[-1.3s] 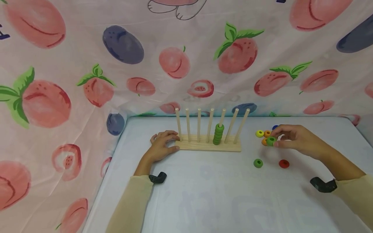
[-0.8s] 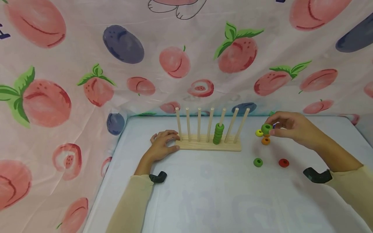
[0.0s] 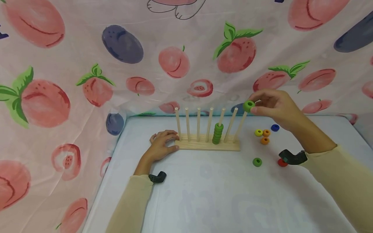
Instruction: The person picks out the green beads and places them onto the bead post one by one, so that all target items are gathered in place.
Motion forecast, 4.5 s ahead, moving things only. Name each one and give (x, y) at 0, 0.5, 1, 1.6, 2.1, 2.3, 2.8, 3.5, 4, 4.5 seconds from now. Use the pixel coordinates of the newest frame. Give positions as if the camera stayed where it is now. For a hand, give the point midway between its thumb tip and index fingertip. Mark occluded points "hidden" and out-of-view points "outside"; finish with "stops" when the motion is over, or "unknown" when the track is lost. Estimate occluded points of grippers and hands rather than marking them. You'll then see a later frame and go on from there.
green wooden bead: (249, 106) (233, 103) (225, 107) (223, 111) (223, 111) (220, 123) stops
right hand: (250, 106) (235, 104) (227, 108) (224, 111) (225, 112) (224, 111) (226, 113) (243, 123) (253, 137) (256, 155)

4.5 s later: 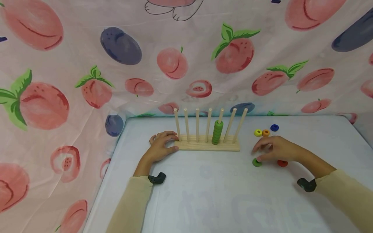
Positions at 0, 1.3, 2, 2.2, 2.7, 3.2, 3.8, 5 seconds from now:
green wooden bead: (257, 162) (257, 161) (257, 157) (256, 153) (254, 146) (256, 132) (256, 110) (222, 108)
right hand: (256, 155) (256, 162) (256, 157) (256, 154) (254, 146) (255, 133) (255, 112) (222, 110)

